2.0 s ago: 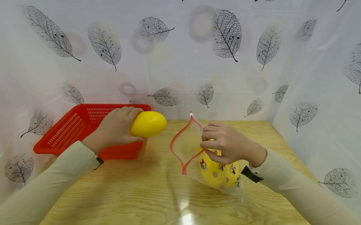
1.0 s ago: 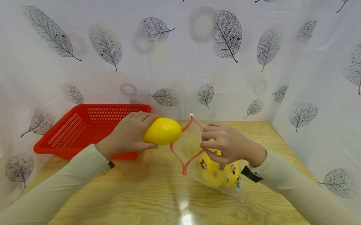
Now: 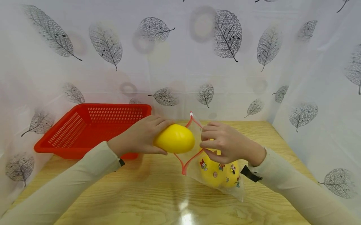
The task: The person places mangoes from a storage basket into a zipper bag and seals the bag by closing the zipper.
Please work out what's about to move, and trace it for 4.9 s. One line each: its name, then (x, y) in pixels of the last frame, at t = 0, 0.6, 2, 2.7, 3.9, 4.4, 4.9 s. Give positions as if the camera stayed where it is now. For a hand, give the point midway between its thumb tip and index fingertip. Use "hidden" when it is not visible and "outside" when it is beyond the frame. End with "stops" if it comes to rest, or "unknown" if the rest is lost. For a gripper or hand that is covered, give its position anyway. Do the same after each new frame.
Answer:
yellow mango: (174, 139) (178, 141) (183, 146) (185, 154) (185, 157) stops
left hand: (172, 139) (175, 141) (181, 146) (181, 153) (178, 133) (183, 131) (183, 128)
right hand: (203, 150) (203, 150) (203, 151) (205, 150) (207, 149) (207, 151) (203, 159)

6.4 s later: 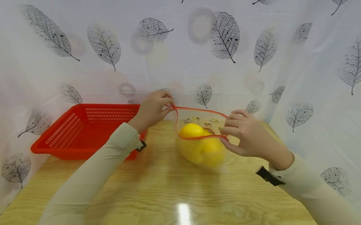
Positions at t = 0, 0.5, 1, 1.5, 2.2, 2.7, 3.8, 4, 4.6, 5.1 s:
yellow mango: (192, 137) (197, 129) (195, 134) (197, 132) (195, 137) (195, 137) (196, 134) (196, 134) (193, 135) (192, 136)
clear cartoon-printed zipper bag of mangoes: (201, 141) (197, 136) (194, 139) (194, 134) (194, 138) stops
left hand: (174, 109) (170, 105) (169, 110) (163, 104) (164, 113) (161, 114) (157, 114) (157, 113) (155, 111) (154, 111)
right hand: (222, 138) (233, 122) (230, 121) (232, 115) (235, 117) (236, 116) (230, 109) (218, 109) (173, 110) (163, 111)

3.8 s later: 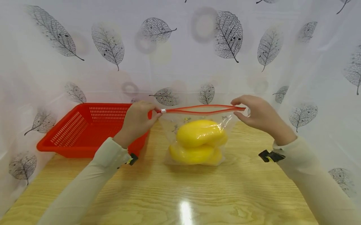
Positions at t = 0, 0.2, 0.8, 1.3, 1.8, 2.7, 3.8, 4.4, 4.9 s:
right hand: (232, 109) (221, 108) (176, 110) (166, 110) (165, 111) (167, 113) (169, 112) (173, 113) (177, 114)

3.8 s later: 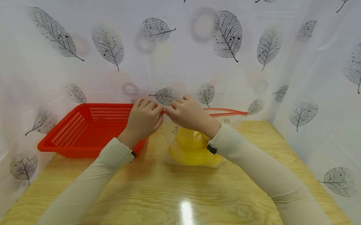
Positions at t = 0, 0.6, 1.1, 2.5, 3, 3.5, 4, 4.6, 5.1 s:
right hand: (168, 111) (173, 112) (176, 113) (187, 113) (189, 113) (193, 114) (196, 114) (201, 114) (205, 114)

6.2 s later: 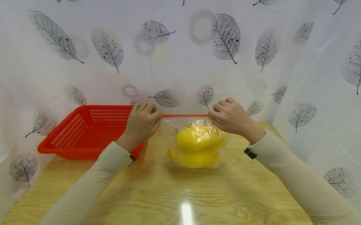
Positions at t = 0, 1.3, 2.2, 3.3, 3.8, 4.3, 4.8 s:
right hand: (212, 115) (221, 115) (226, 115) (234, 114) (240, 114) stops

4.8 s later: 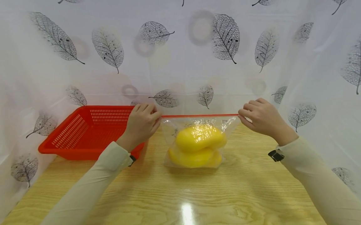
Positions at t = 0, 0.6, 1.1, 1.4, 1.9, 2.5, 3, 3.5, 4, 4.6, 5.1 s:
yellow mango: (198, 139) (197, 138) (197, 139) (200, 143) (213, 153) (227, 161) (238, 164) (246, 164) (251, 168) (251, 167) (236, 158)
clear cartoon-printed zipper bag of mangoes: (197, 141) (197, 140) (197, 142) (198, 146) (208, 155) (218, 155) (228, 159) (234, 162) (240, 164) (240, 163) (227, 151)
left hand: (160, 117) (160, 116) (161, 118) (166, 128) (190, 155) (225, 172) (228, 174) (196, 161) (203, 174) (204, 179) (190, 156)
right hand: (241, 115) (239, 114) (231, 118) (233, 121) (235, 119) (240, 126) (246, 136) (255, 141) (257, 146) (253, 144) (248, 138)

